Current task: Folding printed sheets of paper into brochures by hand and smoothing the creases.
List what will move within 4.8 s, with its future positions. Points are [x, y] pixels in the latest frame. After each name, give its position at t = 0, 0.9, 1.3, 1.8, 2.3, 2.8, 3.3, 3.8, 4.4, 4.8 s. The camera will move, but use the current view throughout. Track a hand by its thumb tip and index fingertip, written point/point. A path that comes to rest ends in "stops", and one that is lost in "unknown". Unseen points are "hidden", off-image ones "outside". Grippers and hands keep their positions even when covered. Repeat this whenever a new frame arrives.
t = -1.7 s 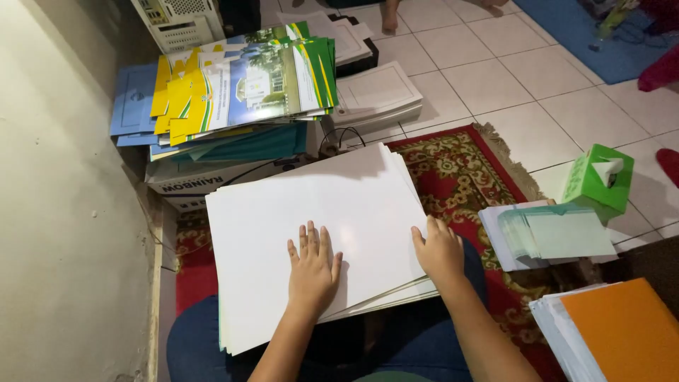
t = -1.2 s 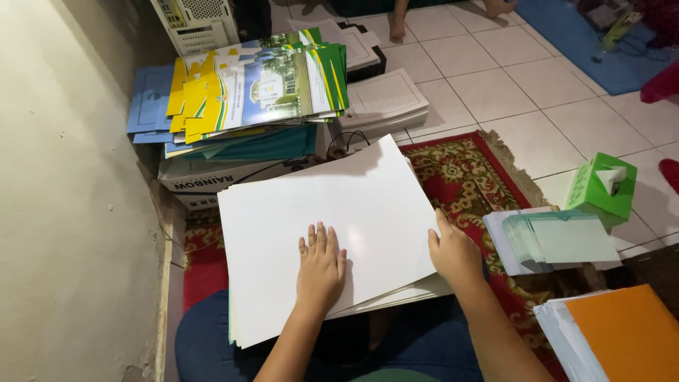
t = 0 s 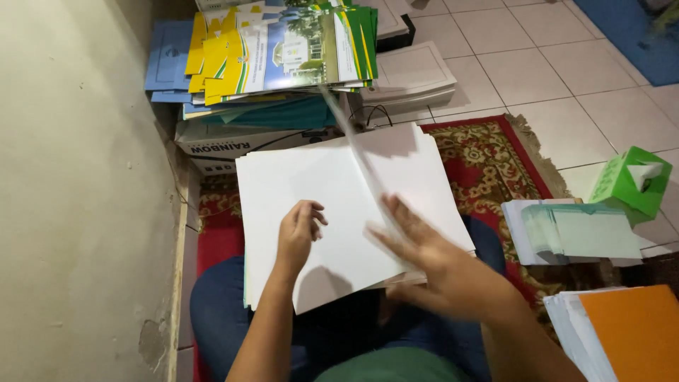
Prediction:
printed brochure sheet with green and yellow stripes: [339, 212] [320, 222] [315, 217] [316, 221] stops
left hand: [307, 205]/[324, 211] [293, 209]/[275, 194] [362, 193]/[356, 170] [361, 192]/[354, 170] [367, 187]/[350, 165] [367, 189]/[345, 168] [365, 186]/[341, 163] [358, 192]/[340, 167] [355, 184]/[338, 160] [359, 186]/[338, 163]
right hand: [384, 291]/[368, 228] [363, 235]/[370, 206] [362, 237]/[369, 208] [361, 224]/[365, 197] [346, 196]/[342, 169] [358, 215]/[354, 179] [339, 164]/[336, 140] [353, 208]/[358, 178] [333, 158]/[338, 132] [336, 163]/[340, 136]

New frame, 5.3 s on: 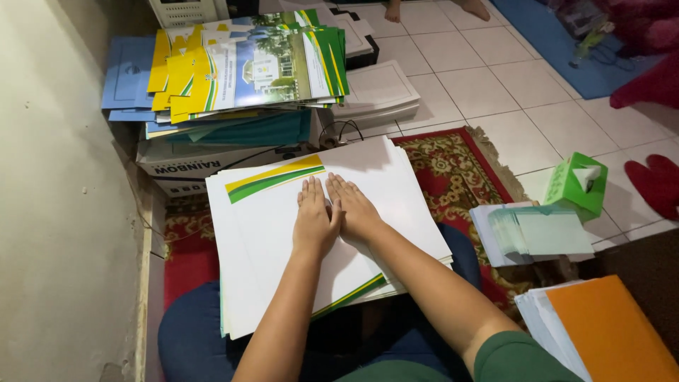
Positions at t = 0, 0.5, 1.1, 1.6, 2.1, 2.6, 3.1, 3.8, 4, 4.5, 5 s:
left hand: [341, 203]/[318, 181] [335, 196]/[317, 178] [337, 199]/[319, 180] [335, 200]/[321, 181] [331, 207]/[324, 186] [339, 210]/[336, 188] [346, 176]/[331, 156] [334, 183]/[313, 164] stops
right hand: [326, 210]/[325, 181] [318, 183]/[314, 157] [339, 225]/[335, 199] [339, 224]/[336, 196] [357, 153]/[352, 136] [367, 251]/[353, 225] [375, 254]/[363, 223] [336, 210]/[334, 187] [323, 184]/[311, 163] [334, 226]/[331, 200] [322, 191]/[312, 164]

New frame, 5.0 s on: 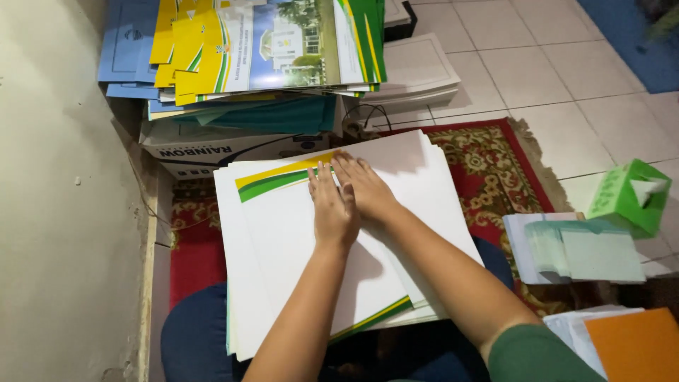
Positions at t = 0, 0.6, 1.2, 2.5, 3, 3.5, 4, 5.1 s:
printed brochure sheet with green and yellow stripes: [313, 246] [317, 248] [313, 247] [316, 241] [309, 236] [312, 252] [308, 228] [313, 246]
left hand: [350, 187]/[329, 164] [355, 189]/[333, 170] [365, 178]/[349, 156] [365, 196]/[331, 172] [362, 202]/[347, 177] [360, 163]/[345, 143] [356, 213]/[344, 184] [362, 222]/[350, 194]
right hand: [340, 192]/[329, 160] [356, 220]/[352, 187] [375, 251]/[374, 218] [327, 171]/[324, 143] [365, 241]/[363, 208] [377, 261]/[377, 226] [367, 239]/[367, 205] [372, 269]/[376, 233]

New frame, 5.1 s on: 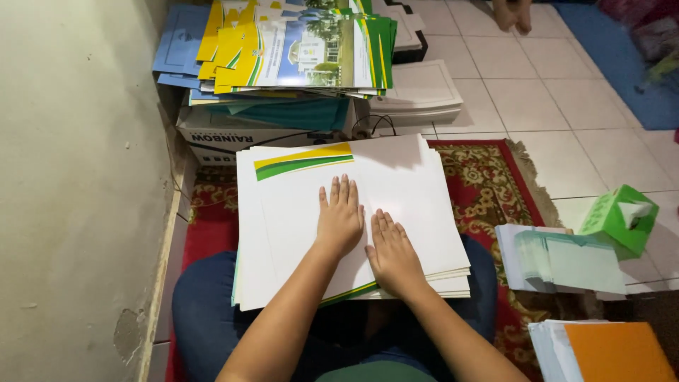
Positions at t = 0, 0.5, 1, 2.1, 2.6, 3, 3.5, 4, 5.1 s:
printed brochure sheet with green and yellow stripes: [316, 223] [313, 223] [318, 223] [301, 40] [312, 62] stops
printed brochure sheet with green and yellow stripes: hidden hidden hidden [349, 206] [349, 206] [349, 206] [349, 206] [341, 213] [300, 210]
left hand: [361, 206]/[353, 183] [361, 154]/[345, 135] [360, 207]/[348, 181] [336, 196]/[316, 176] [362, 218]/[360, 186] [340, 195]/[341, 173] [332, 193]/[344, 171] [366, 231]/[359, 209] [236, 180]/[234, 158]
right hand: [366, 247]/[373, 219] [371, 241]/[378, 210] [373, 235]/[379, 209] [328, 63]/[315, 50] [382, 193]/[350, 179] [360, 205]/[335, 179] [347, 195]/[342, 170] [440, 232]/[453, 221] [357, 228]/[357, 206]

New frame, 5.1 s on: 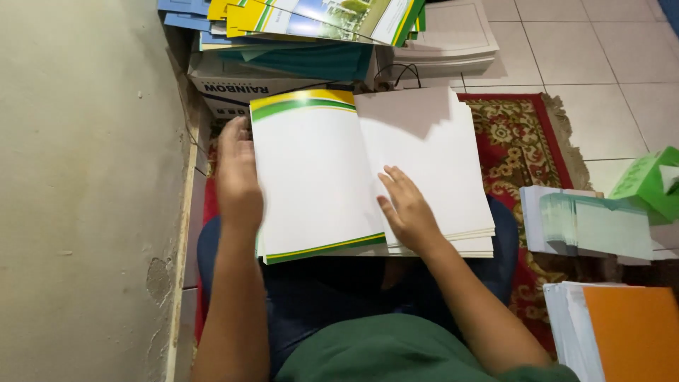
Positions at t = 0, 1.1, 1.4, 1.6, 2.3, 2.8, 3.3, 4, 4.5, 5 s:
printed brochure sheet with green and yellow stripes: [316, 175] [323, 185] [319, 179] [320, 179] [319, 182] [311, 195] [312, 176] [321, 186] [320, 175] [320, 180]
left hand: [248, 145]/[245, 118] [358, 138]/[350, 113] [355, 134]/[345, 111] [347, 130]/[340, 108] [350, 139]/[339, 108] [362, 139]/[350, 115] [357, 125]/[339, 103] [349, 123]/[331, 104] [339, 116]/[337, 97] [338, 115]/[334, 98]
right hand: [378, 200]/[378, 175] [349, 139]/[346, 110] [350, 172]/[352, 141] [347, 169]/[350, 135] [361, 196]/[368, 165] [363, 215]/[368, 183] [367, 198]/[370, 166] [347, 134]/[351, 108] [358, 188]/[360, 158] [345, 133]/[348, 107]

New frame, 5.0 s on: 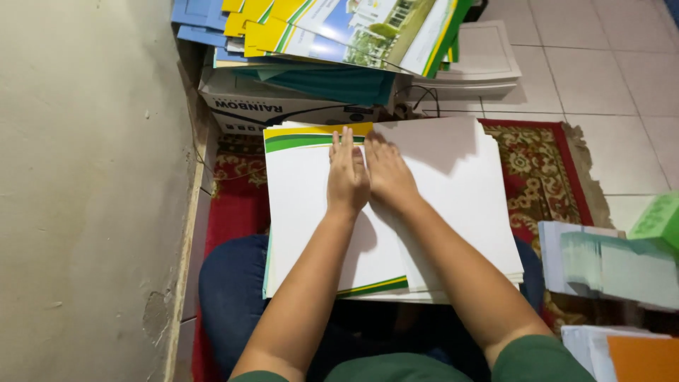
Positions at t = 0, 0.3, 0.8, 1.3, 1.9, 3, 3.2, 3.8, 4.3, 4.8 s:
printed brochure sheet with green and yellow stripes: [329, 210] [327, 219] [337, 216] [336, 222] [332, 217] [332, 214] [333, 228] [341, 151] outside [358, 29]
left hand: [357, 152]/[351, 130] [380, 187]/[376, 158] [395, 147]/[380, 121] [379, 187]/[362, 161] [376, 178]/[353, 152] [400, 183]/[392, 153] [383, 210]/[385, 181] [373, 218]/[364, 176] [370, 211]/[362, 179] [346, 200]/[342, 165]
right hand: [361, 166]/[364, 138] [380, 238]/[383, 203] [384, 243]/[390, 208] [385, 248]/[387, 212] [365, 164]/[370, 133] [391, 254]/[396, 223] [390, 256]/[395, 225] [440, 216]/[440, 190] [377, 30]/[359, 16] [382, 221]/[340, 204]

